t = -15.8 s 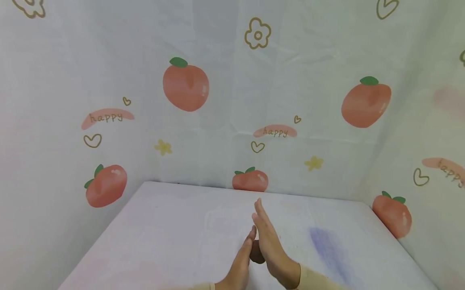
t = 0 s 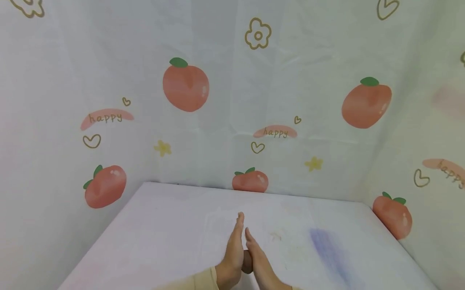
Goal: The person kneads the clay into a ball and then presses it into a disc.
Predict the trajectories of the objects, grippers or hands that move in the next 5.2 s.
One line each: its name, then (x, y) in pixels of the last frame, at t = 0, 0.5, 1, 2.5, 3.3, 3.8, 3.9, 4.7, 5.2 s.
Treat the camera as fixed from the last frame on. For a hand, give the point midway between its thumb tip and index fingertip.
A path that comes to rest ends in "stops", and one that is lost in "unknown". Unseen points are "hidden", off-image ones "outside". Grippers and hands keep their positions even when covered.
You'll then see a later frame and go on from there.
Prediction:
brown clay lump: (247, 261) (259, 259) (246, 260) (247, 261) (250, 256) hidden hidden hidden hidden
left hand: (240, 218) (249, 235) unknown

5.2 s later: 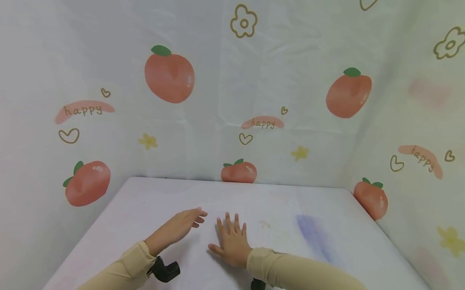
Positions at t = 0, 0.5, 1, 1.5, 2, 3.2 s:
left hand: (202, 214) (200, 213) (199, 211) (198, 209) (198, 207) (199, 204)

